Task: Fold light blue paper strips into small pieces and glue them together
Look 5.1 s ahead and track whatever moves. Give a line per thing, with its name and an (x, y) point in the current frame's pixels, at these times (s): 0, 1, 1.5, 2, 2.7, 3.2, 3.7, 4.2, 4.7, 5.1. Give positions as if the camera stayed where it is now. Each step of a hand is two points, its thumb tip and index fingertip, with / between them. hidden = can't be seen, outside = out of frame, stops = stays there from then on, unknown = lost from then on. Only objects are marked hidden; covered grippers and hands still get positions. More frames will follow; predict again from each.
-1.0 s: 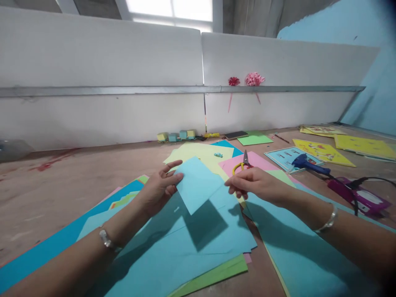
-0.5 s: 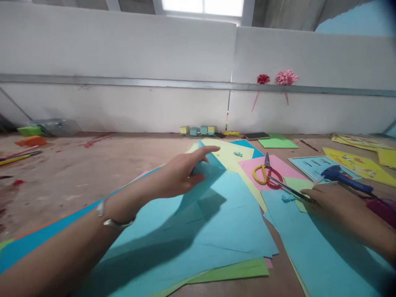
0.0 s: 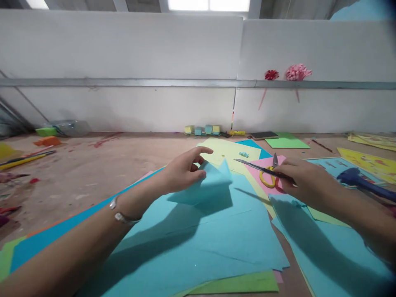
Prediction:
small light blue paper sheet: (205, 185) (197, 188) (194, 189) (195, 203) (197, 203) (203, 207) (207, 207) stops
slim craft knife: (269, 172) hidden hidden (241, 201) (239, 210) (240, 211) (236, 212) (233, 213) (238, 215) (233, 214)
left hand: (204, 173)/(212, 156) (209, 190)/(218, 176) (183, 207)/(213, 167) (200, 209)/(224, 180) (210, 202)/(226, 181) (220, 210)/(230, 198) (221, 207)/(232, 195) stops

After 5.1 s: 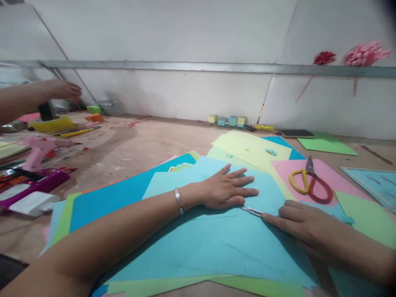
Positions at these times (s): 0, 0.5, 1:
slim craft knife: (258, 214) (268, 212) (262, 213)
right hand: (290, 222)/(259, 215) (297, 214)/(269, 214) (290, 218)/(263, 213)

